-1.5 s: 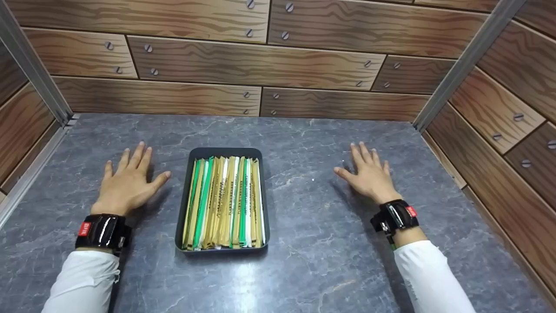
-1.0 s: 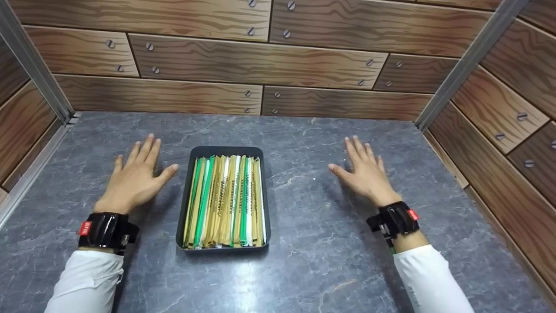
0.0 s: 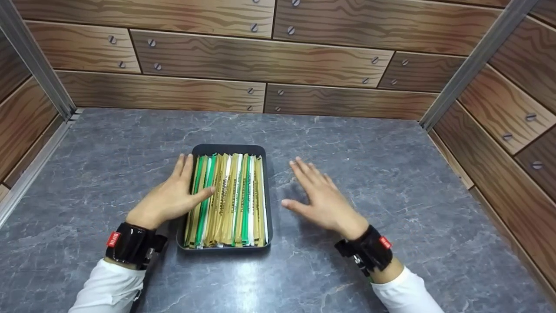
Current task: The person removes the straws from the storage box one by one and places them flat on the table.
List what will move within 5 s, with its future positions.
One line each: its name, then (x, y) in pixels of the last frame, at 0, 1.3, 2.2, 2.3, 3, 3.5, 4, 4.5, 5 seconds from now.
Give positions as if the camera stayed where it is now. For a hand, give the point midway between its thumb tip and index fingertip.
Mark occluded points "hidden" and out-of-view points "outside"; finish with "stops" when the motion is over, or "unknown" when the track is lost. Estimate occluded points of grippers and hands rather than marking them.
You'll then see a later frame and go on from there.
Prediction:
brown paper-wrapped straw: hidden hidden hidden hidden (245, 200) (248, 192) (266, 163) (286, 183) (281, 202)
left hand: (213, 175) (203, 180) stops

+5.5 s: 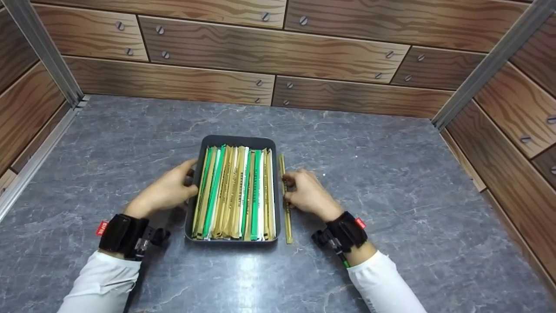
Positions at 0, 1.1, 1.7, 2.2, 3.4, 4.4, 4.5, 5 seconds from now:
brown paper-wrapped straw: hidden hidden (235, 195) (244, 186) (300, 189) (292, 199) stops
right hand: (293, 190) (256, 170) (250, 188) (253, 184) (307, 184) (300, 189) stops

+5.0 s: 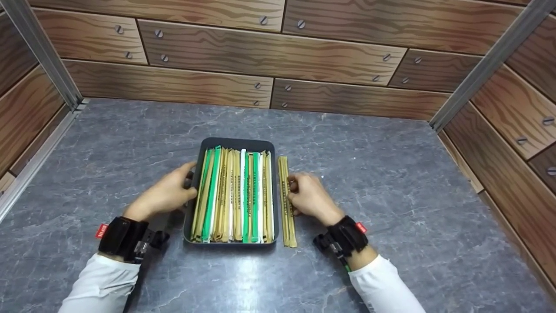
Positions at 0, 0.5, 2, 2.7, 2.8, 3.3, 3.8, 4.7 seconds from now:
brown paper-wrapped straw: hidden hidden (241, 191) (252, 162) (265, 154) (303, 193) (302, 201) (294, 203)
right hand: (296, 191) (295, 179) (251, 185) (258, 162) (270, 153) (306, 183) (303, 187) (303, 193)

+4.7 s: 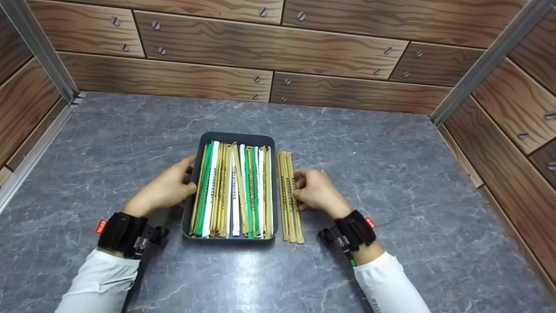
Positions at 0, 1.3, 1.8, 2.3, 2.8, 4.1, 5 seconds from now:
brown paper-wrapped straw: hidden hidden (238, 194) (238, 193) (239, 165) (303, 197) (298, 199)
right hand: (302, 188) (254, 179) (250, 184) (247, 184) (246, 157) (306, 185) (306, 186)

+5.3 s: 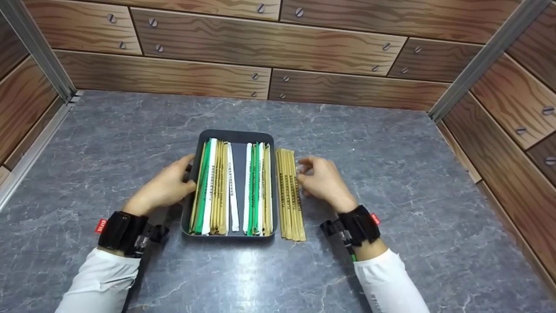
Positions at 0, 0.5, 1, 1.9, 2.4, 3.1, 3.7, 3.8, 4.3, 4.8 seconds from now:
brown paper-wrapped straw: hidden hidden (223, 192) (255, 144) (309, 173) (306, 194) (300, 196) stops
right hand: (304, 174) (246, 169) (234, 186) (262, 139) (317, 163) (314, 182) (308, 184) (308, 184) (285, 166) (230, 178)

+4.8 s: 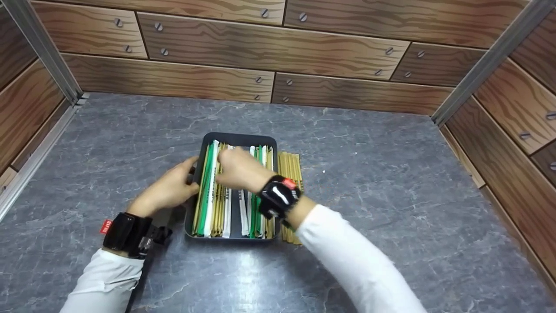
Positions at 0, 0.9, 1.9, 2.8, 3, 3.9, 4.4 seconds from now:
brown paper-wrapped straw: (222, 190) (230, 175) (317, 183) (308, 199) stops
right hand: (233, 181) (240, 178) (323, 176) (317, 188) (317, 188) (277, 165) (226, 184)

